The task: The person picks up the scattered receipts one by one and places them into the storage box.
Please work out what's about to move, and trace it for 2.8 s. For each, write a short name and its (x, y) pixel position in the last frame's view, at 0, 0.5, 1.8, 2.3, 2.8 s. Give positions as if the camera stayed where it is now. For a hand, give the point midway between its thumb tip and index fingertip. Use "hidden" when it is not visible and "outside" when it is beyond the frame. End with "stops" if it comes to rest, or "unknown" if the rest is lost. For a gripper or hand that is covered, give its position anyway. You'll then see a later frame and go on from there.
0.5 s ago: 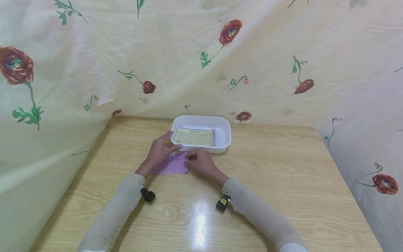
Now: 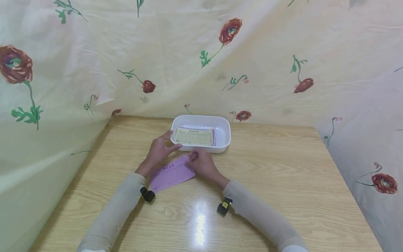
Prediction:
purple paper receipt: (173, 173) (179, 176) (199, 147) (201, 128) (200, 123)
right hand: (194, 161) (198, 162) (224, 138) (227, 123) (223, 119)

